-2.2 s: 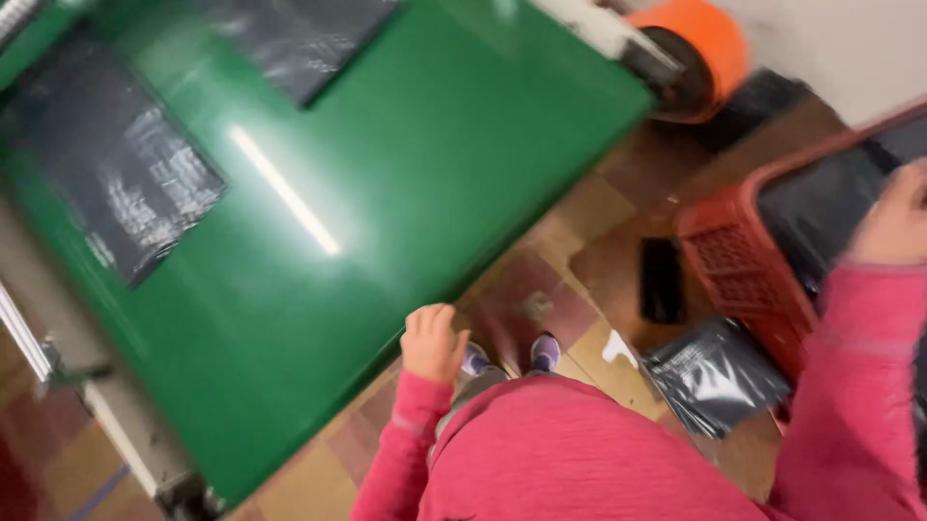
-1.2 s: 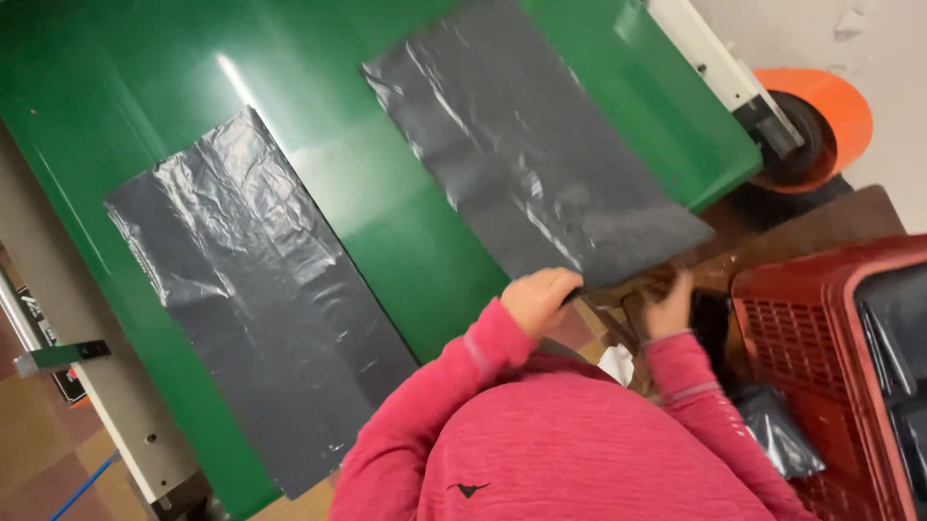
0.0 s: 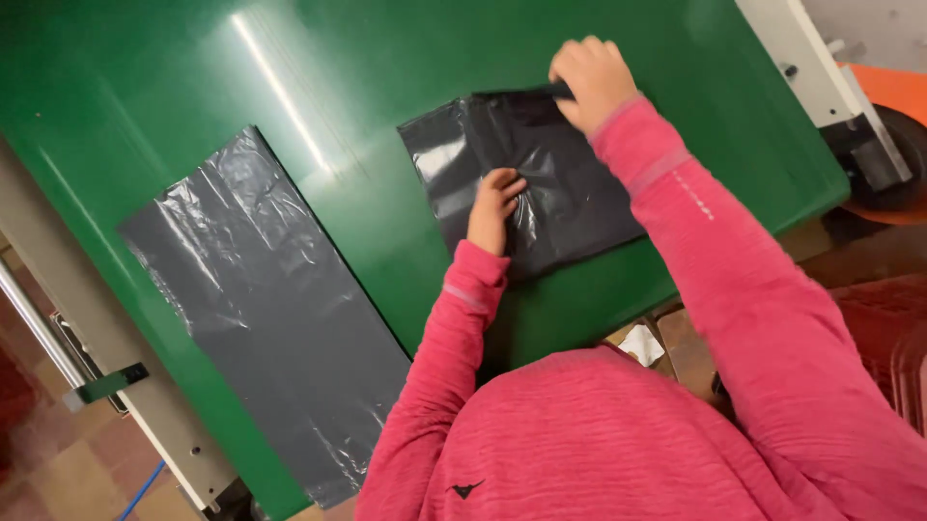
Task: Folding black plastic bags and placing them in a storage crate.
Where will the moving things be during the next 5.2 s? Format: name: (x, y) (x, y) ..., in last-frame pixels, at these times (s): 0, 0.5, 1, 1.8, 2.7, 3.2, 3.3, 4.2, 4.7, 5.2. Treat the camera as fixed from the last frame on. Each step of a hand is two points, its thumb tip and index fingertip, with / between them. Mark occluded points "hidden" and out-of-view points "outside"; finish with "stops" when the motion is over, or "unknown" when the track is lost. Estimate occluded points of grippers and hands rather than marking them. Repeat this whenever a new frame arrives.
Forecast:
black plastic bag: (529, 177) (546, 232) (537, 275) (468, 410) stops
black plastic bag: (268, 311) (268, 311) (268, 311) (332, 306) (375, 319) (390, 344) (392, 342) (381, 323) (435, 306) (462, 327)
left hand: (501, 190)/(512, 173) (462, 270)/(441, 247) (490, 270)/(496, 283) (355, 465)/(296, 414) outside/(272, 512) (259, 321)/(242, 315) (258, 325)/(237, 318) (308, 430)/(288, 409) (365, 325)/(382, 341) (423, 357)/(411, 351)
right hand: (565, 106)/(564, 86) (608, 259)/(596, 237) (544, 317)/(534, 311) (433, 453)/(419, 411) (447, 433)/(445, 423) (367, 292)/(361, 266) (369, 296)/(362, 263) (401, 387)/(380, 372) (436, 377)/(437, 375) (480, 359)/(487, 343)

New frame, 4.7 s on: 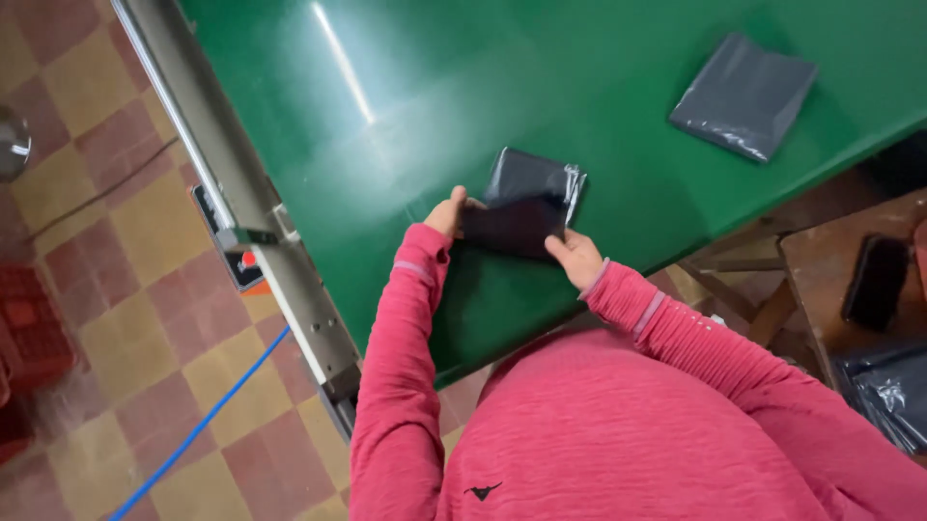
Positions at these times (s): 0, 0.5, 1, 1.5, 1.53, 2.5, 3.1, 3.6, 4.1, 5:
black plastic bag: (743, 97) (743, 97) (747, 51) (728, 15) (723, 11) hidden hidden hidden hidden hidden
black plastic bag: (521, 205) (587, 210) (797, 24) (799, 35) (794, 35) outside outside hidden hidden hidden
black plastic bag: hidden hidden hidden hidden hidden hidden hidden (922, 31) (922, 31) (878, 34)
left hand: (470, 196)/(486, 216) (547, 205)/(535, 198) (756, 7)/(727, 12) (764, 21)/(720, 16) (760, 27)/(716, 21) outside outside (884, 336)/(889, 314) (766, 308)/(765, 262) (735, 64)/(727, 57)
right hand: (544, 251)/(544, 250) (599, 220)/(605, 205) (830, 22)/outside (820, 24)/(854, 3) (822, 28)/(858, 8) outside outside outside (864, 225)/(804, 229) (884, 120)/(893, 80)

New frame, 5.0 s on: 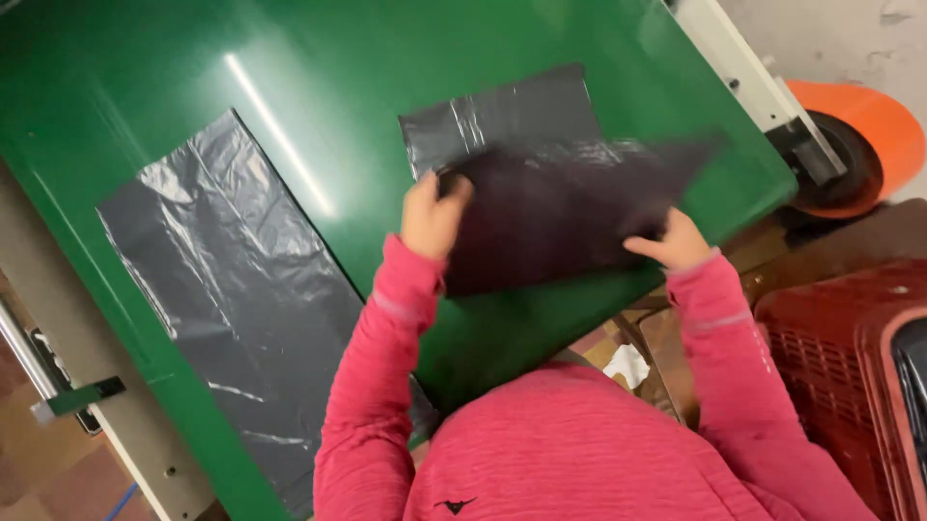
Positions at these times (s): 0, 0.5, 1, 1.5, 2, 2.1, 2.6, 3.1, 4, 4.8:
black plastic bag: (543, 188) (512, 140) (522, 131) (533, 216) (540, 284) (544, 284) (550, 297) (515, 296) stops
black plastic bag: (239, 304) (239, 304) (239, 304) (239, 304) (239, 304) (239, 304) (239, 304) (271, 358) (266, 342) (336, 295)
left hand: (468, 189)/(464, 180) (435, 120)/(414, 112) (508, 157)/(502, 134) (412, 205)/(444, 196) (493, 323)/(485, 319) (508, 313)/(499, 315) (501, 293)/(479, 276) (319, 429)/(267, 390) (284, 473)/(272, 453) (240, 268)/(234, 258)
right hand: (629, 246)/(633, 212) (607, 191)/(629, 172) (571, 83)/(572, 63) (609, 252)/(599, 243) (513, 340)/(503, 314) (524, 338)/(516, 324) (606, 316)/(611, 300) (387, 449)/(374, 402) (391, 420)/(369, 406) (354, 220)/(360, 210)

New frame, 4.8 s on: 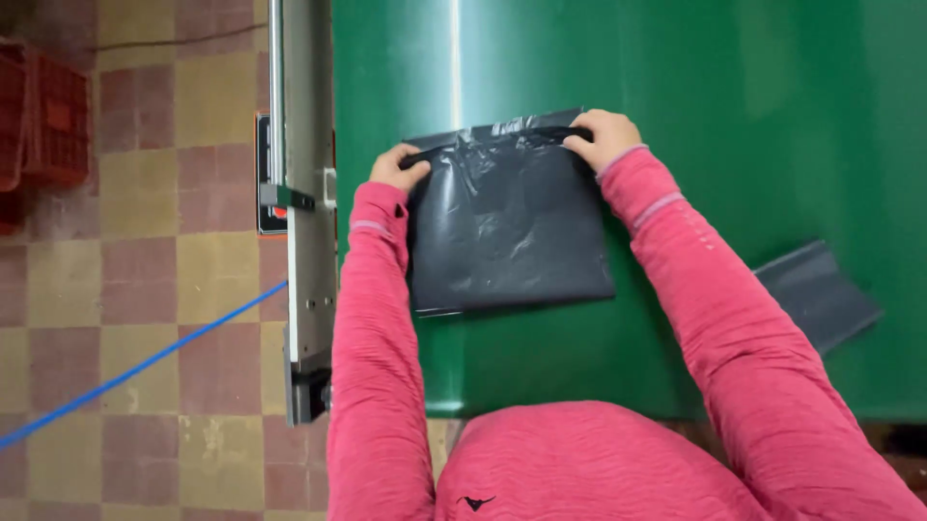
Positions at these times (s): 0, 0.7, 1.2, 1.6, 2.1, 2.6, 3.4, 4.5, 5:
black plastic bag: (508, 217) (520, 231) (514, 218) (551, 242) (557, 241) (757, 184) (713, 148) outside hidden
left hand: (428, 167)/(423, 155) (435, 169)/(468, 166) (463, 277)/(447, 250) (517, 271)/(516, 271) (553, 229)/(530, 216) (796, 156)/(773, 147) (815, 141)/(821, 114) (891, 412)/(904, 401) (752, 349)/(768, 310)
right hand: (568, 140)/(575, 132) (571, 169)/(569, 153) (578, 260)/(571, 246) (540, 319)/(528, 304) (591, 264)/(583, 250) (834, 193)/(880, 186) (885, 167)/outside outside (824, 403)/(825, 383)

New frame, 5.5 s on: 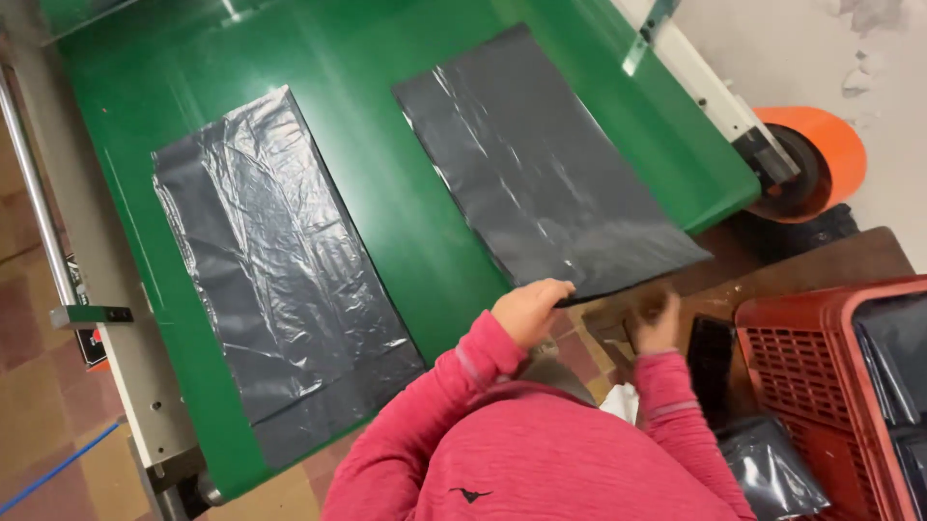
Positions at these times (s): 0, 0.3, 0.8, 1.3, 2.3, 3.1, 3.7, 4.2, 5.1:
black plastic bag: (539, 171) (569, 177) (552, 159) (575, 151) (573, 218) (539, 242) (445, 307) stops
black plastic bag: (282, 272) (282, 272) (282, 272) (282, 272) (282, 272) (282, 272) (331, 252) (342, 253) (352, 302)
left hand: (556, 309)/(565, 293) (529, 178)/(523, 172) (461, 114)/(447, 112) (575, 162)/(567, 146) (492, 273)/(490, 262) (492, 239)/(476, 237) (312, 328)/(317, 301) (323, 358)/(321, 343) (242, 270)/(238, 264)
right hand: (634, 307)/(660, 282) (660, 248)/(673, 217) (633, 196)/(650, 186) (611, 104)/(616, 85) (601, 264)/(591, 247) (547, 270)/(543, 258) (429, 339)/(421, 308) (402, 346)/(381, 310) (370, 237)/(373, 225)

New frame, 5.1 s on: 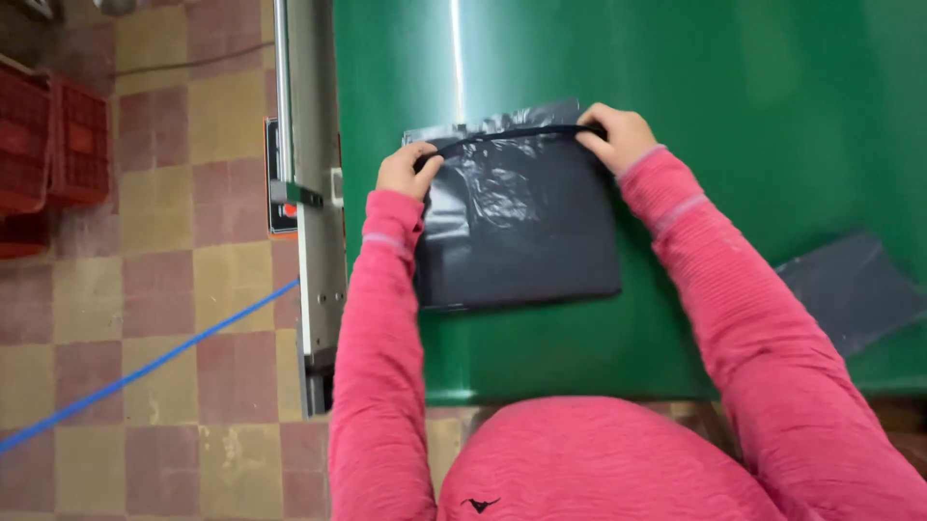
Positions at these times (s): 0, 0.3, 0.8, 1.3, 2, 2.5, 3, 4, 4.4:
black plastic bag: (855, 292) (855, 292) (855, 292) (855, 292) (855, 292) outside hidden hidden hidden
black plastic bag: (514, 210) (525, 221) (515, 223) (534, 232) (595, 233) outside outside outside hidden
left hand: (441, 163)/(436, 156) (453, 161)/(441, 145) (384, 204)/(431, 190) (490, 302)/(483, 299) (568, 216)/(544, 212) outside/(900, 112) outside outside (892, 269)/(894, 258)
right hand: (579, 141)/(584, 127) (550, 152)/(554, 121) (585, 243)/(577, 235) (523, 311)/(508, 288) (619, 256)/(622, 264) outside outside outside outside

